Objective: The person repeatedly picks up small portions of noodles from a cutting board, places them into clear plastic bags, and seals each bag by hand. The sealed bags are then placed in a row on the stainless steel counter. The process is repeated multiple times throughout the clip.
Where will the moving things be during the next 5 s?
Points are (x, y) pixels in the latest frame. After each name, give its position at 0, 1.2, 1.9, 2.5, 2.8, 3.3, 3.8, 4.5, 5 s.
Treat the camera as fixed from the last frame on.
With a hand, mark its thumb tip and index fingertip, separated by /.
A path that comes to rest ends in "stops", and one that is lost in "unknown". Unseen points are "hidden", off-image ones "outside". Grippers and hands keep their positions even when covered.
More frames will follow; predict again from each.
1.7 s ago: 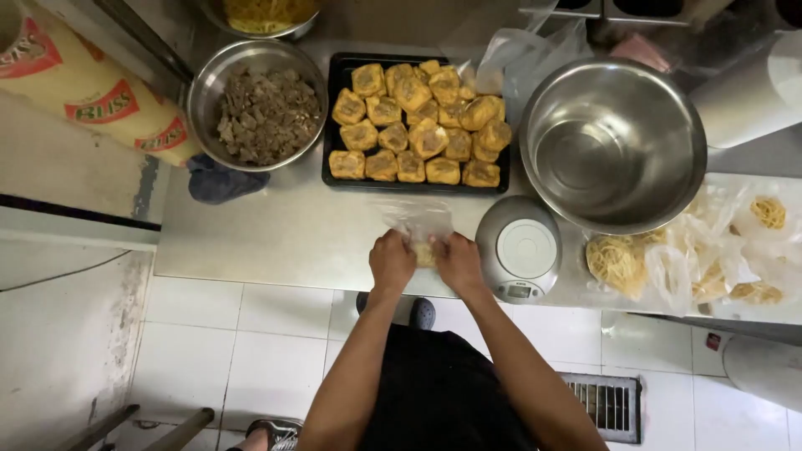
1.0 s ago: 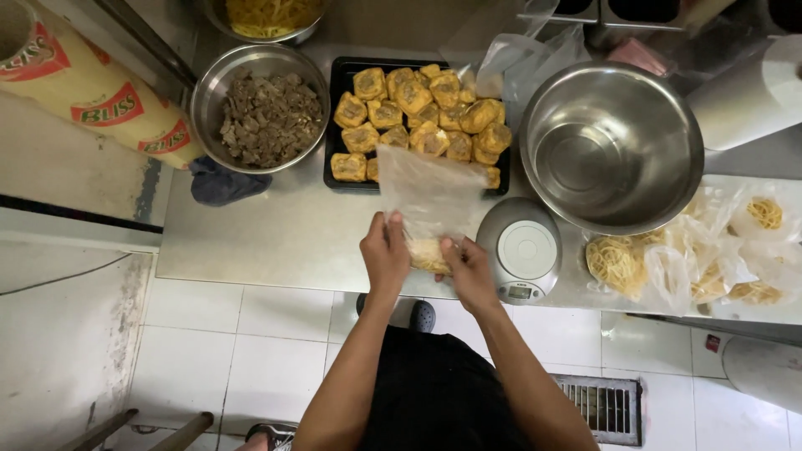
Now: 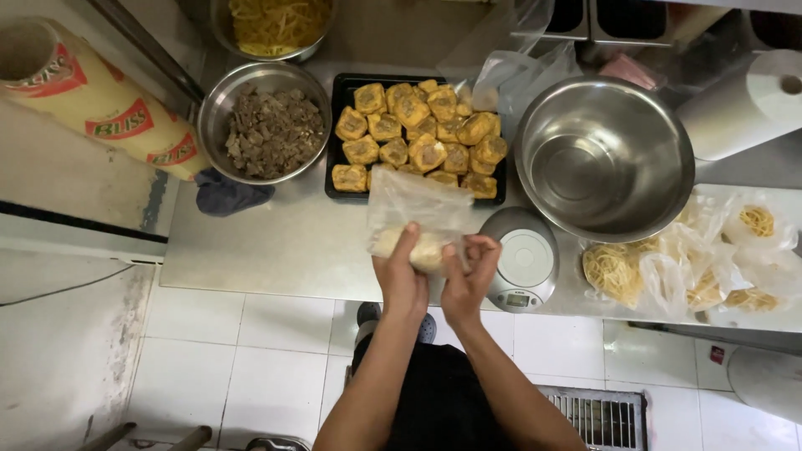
clear plastic bag of noodles: (417, 236) (410, 239) (417, 248) (421, 265) (323, 226) (296, 213) (296, 229) stops
clear plastic bag of noodles: (620, 273) (620, 273) (620, 273) (620, 273) (620, 273) (626, 278) (585, 290) (436, 246) (430, 241)
left hand: (424, 216)/(398, 213) (413, 219)/(400, 215) (414, 240)/(407, 226) (424, 291)/(413, 266) (313, 248)/(306, 231) (306, 231)/(297, 225) (416, 251)/(411, 254) (416, 233)/(414, 226) (394, 229)/(394, 222)
right hand: (456, 244)/(477, 239) (447, 233)/(450, 253) (438, 235)/(440, 242) (447, 252)/(448, 235) (646, 283)/(712, 304) (665, 280)/(667, 291) (605, 293)/(617, 293) (468, 247)/(448, 225) (473, 226)/(470, 219)

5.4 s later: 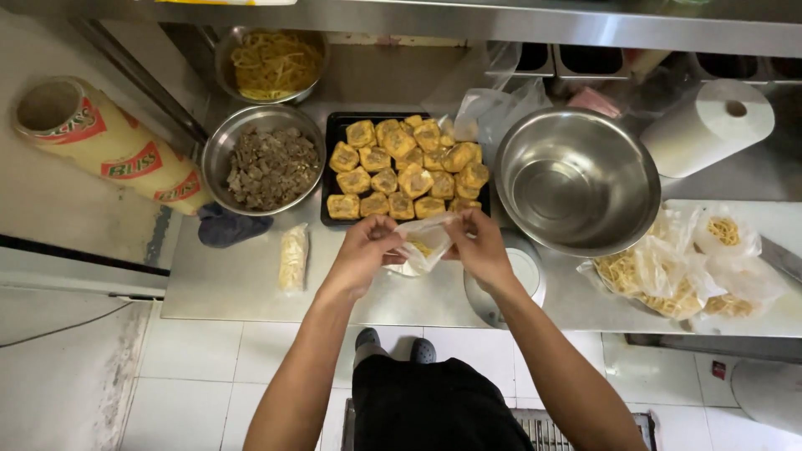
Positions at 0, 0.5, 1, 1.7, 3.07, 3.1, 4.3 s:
clear plastic bag of noodles: (420, 247) (419, 253) (427, 245) (403, 214) (399, 242) (406, 238) (432, 220)
left hand: (402, 238)/(398, 231) (379, 239)/(380, 233) (389, 226)/(394, 219) (404, 140)/(393, 150) (331, 207)/(332, 199) (331, 211)/(332, 204) (445, 264)/(436, 235)
right hand: (449, 216)/(450, 224) (457, 235)/(448, 225) (478, 223)/(474, 216) (443, 215)/(425, 186) (426, 228)/(428, 231) (431, 226)/(434, 231) (451, 215)/(453, 179)

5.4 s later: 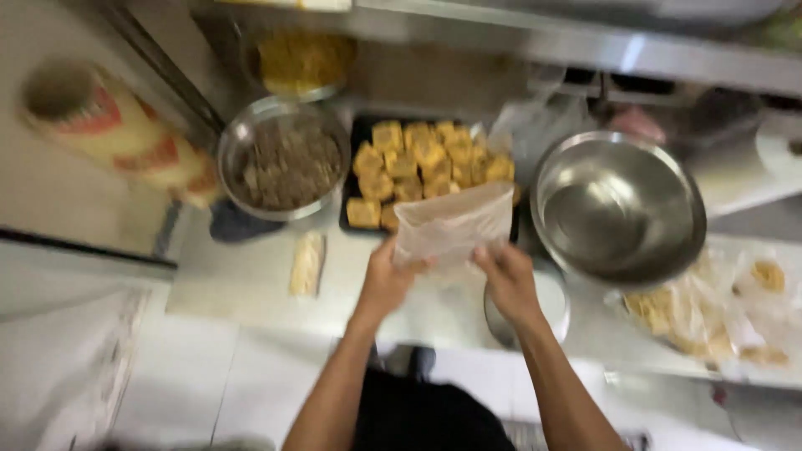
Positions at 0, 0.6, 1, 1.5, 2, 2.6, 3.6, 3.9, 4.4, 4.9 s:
clear plastic bag of noodles: (449, 238) (461, 236) (442, 272) (452, 249) (437, 259) (440, 267) (451, 247) (436, 246) (444, 258) (452, 260)
left hand: (433, 263)/(424, 239) (428, 249)/(433, 257) (427, 280)/(426, 278) (423, 244)/(430, 255) (427, 275)/(429, 276) (429, 280)/(424, 277) (420, 249)/(398, 250) (430, 244)/(395, 236) (446, 266)/(417, 250) (439, 232)/(423, 236)
right hand: (481, 252)/(478, 261) (480, 254)/(472, 269) (456, 292)/(450, 285) (467, 257)/(467, 262) (456, 268)/(451, 283) (450, 285)/(455, 295) (476, 264)/(468, 272) (458, 276)/(451, 272) (457, 257)/(457, 256) (484, 261)/(481, 257)

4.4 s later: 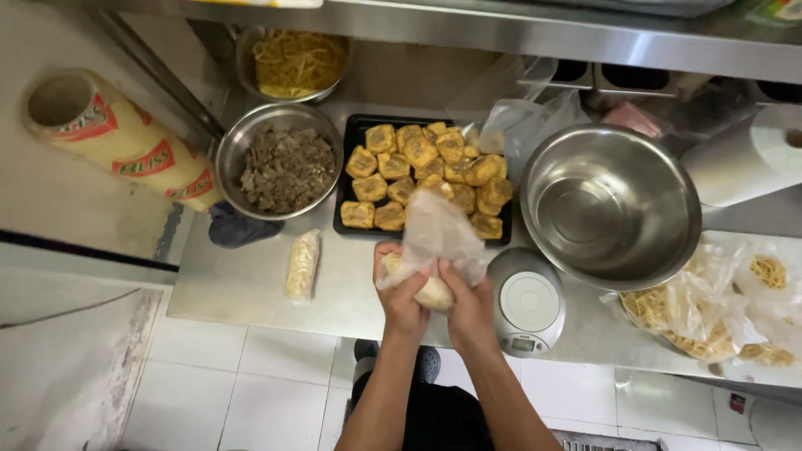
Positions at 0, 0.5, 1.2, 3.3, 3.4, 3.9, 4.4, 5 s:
clear plastic bag of noodles: (431, 261) (438, 263) (425, 273) hidden (307, 261) stops
clear plastic bag of noodles: (655, 307) (655, 307) (655, 307) (689, 300) (714, 307) (700, 356) (499, 307) (434, 279)
left hand: (429, 267)/(402, 253) (420, 235)/(407, 239) (436, 247)/(409, 236) (403, 261)/(391, 243) (456, 274)/(449, 259) (636, 325)/(639, 338) (492, 279)/(483, 291) (412, 268)/(411, 271)
right hand: (441, 258)/(442, 258) (466, 261)/(464, 258) (449, 296)/(468, 285) (691, 317)/(673, 325) (703, 317)/(696, 325) (670, 381)/(681, 375) (519, 323)/(511, 335) (474, 287)/(478, 276)

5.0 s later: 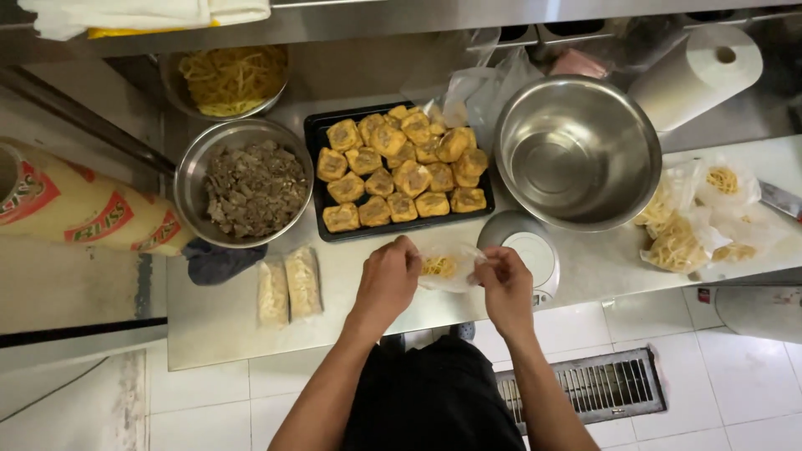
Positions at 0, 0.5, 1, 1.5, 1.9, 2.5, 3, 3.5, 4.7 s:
clear plastic bag of noodles: (445, 267) (451, 258) (450, 249) (456, 242) (436, 238) (506, 232) (494, 220) (454, 231) (456, 274)
left hand: (418, 261)/(416, 264) (406, 261)/(413, 243) (418, 233)/(412, 222) (411, 217)/(420, 208) (395, 178)/(404, 173) (483, 290)/(483, 218) (497, 283)/(499, 228) (441, 218)/(440, 200) (414, 228)/(412, 229)
right hand: (480, 263)/(481, 251) (485, 245)/(495, 251) (474, 239)/(481, 237) (493, 219)/(487, 212) (491, 218)/(491, 199) (527, 183)/(541, 155) (543, 163)/(565, 137) (496, 211)/(503, 184) (505, 241)/(491, 240)

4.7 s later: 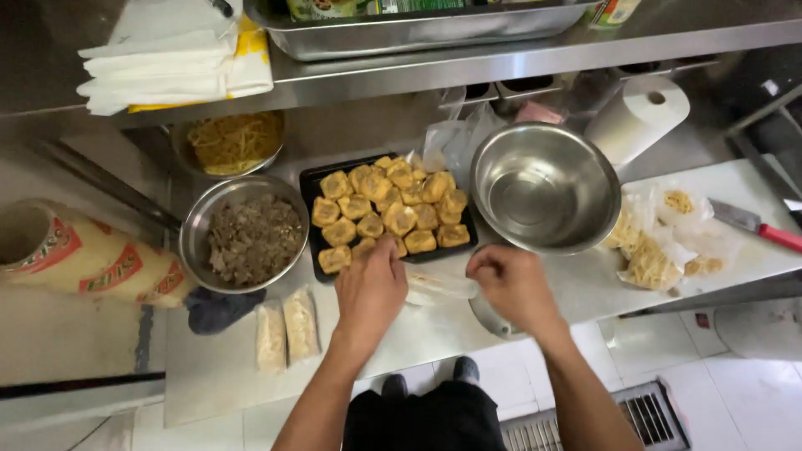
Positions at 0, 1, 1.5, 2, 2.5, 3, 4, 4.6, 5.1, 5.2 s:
clear plastic bag of noodles: (437, 286) (407, 295) (409, 287) (409, 274) (417, 277) (395, 281) (402, 281) (416, 266) (400, 274) (398, 275)
left hand: (399, 250)/(398, 253) (391, 280)/(395, 290) (385, 281)/(392, 281) (399, 274)/(396, 275) (397, 263)/(391, 272) (382, 282)/(382, 288) (384, 277)/(384, 284) (399, 273)/(372, 276) (397, 266)/(368, 261) (388, 264)/(370, 262)
right hand: (484, 259)/(471, 258) (419, 294)/(418, 268) (424, 289)/(420, 276) (425, 296)/(424, 291) (399, 286)/(396, 288) (417, 287)/(415, 285) (419, 286)/(420, 299) (432, 278)/(431, 281) (409, 277)/(408, 281) (414, 272)/(410, 279)

